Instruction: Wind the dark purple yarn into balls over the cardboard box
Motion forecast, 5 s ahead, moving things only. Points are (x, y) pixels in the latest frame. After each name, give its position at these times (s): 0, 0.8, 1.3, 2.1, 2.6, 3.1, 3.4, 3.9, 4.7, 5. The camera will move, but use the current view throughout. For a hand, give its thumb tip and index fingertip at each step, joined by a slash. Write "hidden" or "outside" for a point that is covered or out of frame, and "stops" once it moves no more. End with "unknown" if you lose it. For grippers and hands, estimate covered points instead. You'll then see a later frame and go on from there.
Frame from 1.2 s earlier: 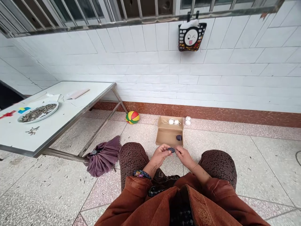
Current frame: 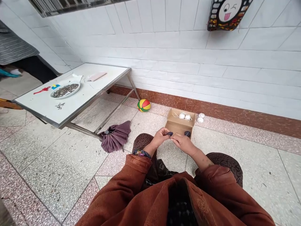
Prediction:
small dark purple yarn ball: (170, 134) (172, 132) (171, 122) (175, 125) (178, 129) (174, 127) (178, 128) (174, 128) (176, 131) (176, 128)
left hand: (172, 137)/(169, 133) (175, 135)/(171, 131) (173, 124)/(170, 121) (176, 127)/(173, 124) (178, 132)/(176, 128) (177, 129)/(173, 125) (178, 131)/(175, 125) (177, 131)/(175, 128) (178, 134)/(175, 127) (176, 130)/(173, 123)
right hand: (172, 139)/(170, 140) (172, 137)/(171, 139) (174, 129)/(173, 132) (175, 132)/(174, 133) (180, 126)/(179, 128) (177, 128)/(175, 130) (180, 127)/(179, 128) (177, 131)/(176, 132) (179, 129)/(177, 131) (176, 132)/(174, 134)

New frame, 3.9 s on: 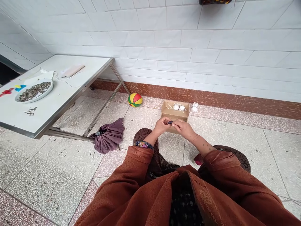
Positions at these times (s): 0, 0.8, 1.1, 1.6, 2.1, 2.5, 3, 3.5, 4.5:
small dark purple yarn ball: (169, 123) (172, 126) (172, 122) (174, 129) (171, 124) (174, 128) (169, 124) (173, 125) (172, 126)
left hand: (173, 126)/(170, 123) (174, 129)/(171, 121) (172, 125)/(168, 118) (175, 131)/(173, 122) (171, 126)/(168, 119) (174, 130)/(172, 121) (169, 125)/(165, 118) (172, 127)/(169, 118) (172, 127)/(169, 119)
right hand: (173, 125)/(171, 126) (175, 123)/(173, 125) (172, 127)/(170, 128) (178, 119)/(176, 121) (169, 131)/(168, 132) (175, 122)/(174, 125) (169, 133)/(169, 134) (172, 125)/(171, 128) (173, 121)/(172, 124)

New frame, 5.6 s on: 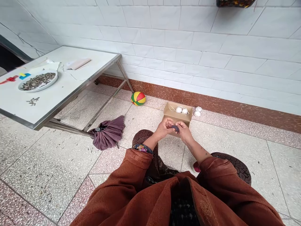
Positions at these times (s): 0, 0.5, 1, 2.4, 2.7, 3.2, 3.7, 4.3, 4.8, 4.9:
right hand: (175, 123)/(175, 125) (175, 130)/(175, 131) (173, 128)/(172, 130) (174, 124)/(175, 126) (177, 122)/(178, 122) (174, 125)/(174, 126) (173, 131)/(174, 133) (177, 127)/(174, 129) (174, 128)/(173, 130) (174, 129)/(173, 131)

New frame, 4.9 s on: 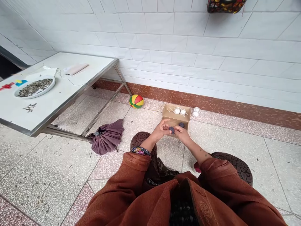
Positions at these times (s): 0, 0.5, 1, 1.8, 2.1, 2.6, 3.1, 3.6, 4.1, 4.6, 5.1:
left hand: (172, 133)/(170, 121) (172, 131)/(169, 121) (171, 130)/(169, 120) (173, 132)/(170, 122) (171, 130)/(167, 122) (175, 138)/(174, 125) (172, 132)/(170, 126) (175, 138)/(174, 126) (170, 131)/(168, 125) (175, 137)/(174, 127) (170, 131)/(166, 124)
right hand: (173, 130)/(172, 132) (172, 134)/(170, 135) (171, 132)/(169, 133) (174, 131)/(171, 132) (171, 136)/(170, 138) (175, 128)/(173, 130) (172, 135)/(171, 137) (175, 128)/(173, 130) (173, 135)/(172, 136) (175, 129)/(174, 131) (170, 136)/(169, 138)

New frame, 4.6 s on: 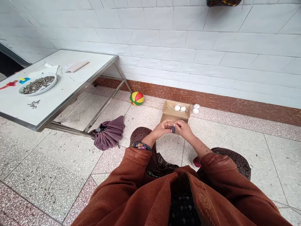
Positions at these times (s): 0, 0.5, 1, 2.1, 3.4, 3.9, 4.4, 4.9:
small dark purple yarn ball: (173, 129) (167, 124) (173, 128) (170, 126) (167, 126) (172, 129) (171, 127) (170, 130)
left hand: (173, 132)/(173, 122) (169, 126)/(165, 120) (172, 130)/(172, 121) (170, 127)/(168, 119) (169, 128)/(167, 120) (173, 131)/(173, 121) (171, 130)/(170, 120) (172, 133)/(170, 123)
right hand: (174, 124)/(173, 126) (169, 131)/(168, 132) (173, 126)/(172, 128) (172, 129)/(172, 131) (170, 130)/(170, 132) (173, 125)/(173, 127) (171, 127)/(171, 130) (172, 130)/(174, 133)

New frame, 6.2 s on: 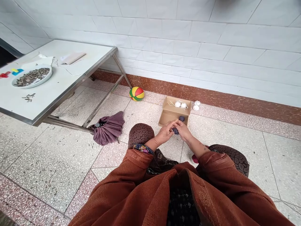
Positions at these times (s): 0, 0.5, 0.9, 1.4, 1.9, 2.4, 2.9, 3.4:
small dark purple yarn ball: (175, 131) (176, 131) (170, 125) (175, 128) (169, 124) (172, 126) stops
left hand: (174, 133)/(178, 120) (177, 134)/(178, 122) (171, 126)/(168, 118) (175, 132)/(174, 121) (171, 126)/(167, 118) (173, 129)/(171, 118) (176, 132)/(174, 122) (175, 128)/(173, 126)
right hand: (172, 122)/(173, 124) (175, 122)/(176, 124) (172, 124)/(173, 128) (175, 124)/(175, 126) (171, 129)/(171, 132) (173, 126)/(174, 129) (174, 124)/(174, 127) (174, 124)/(174, 127)

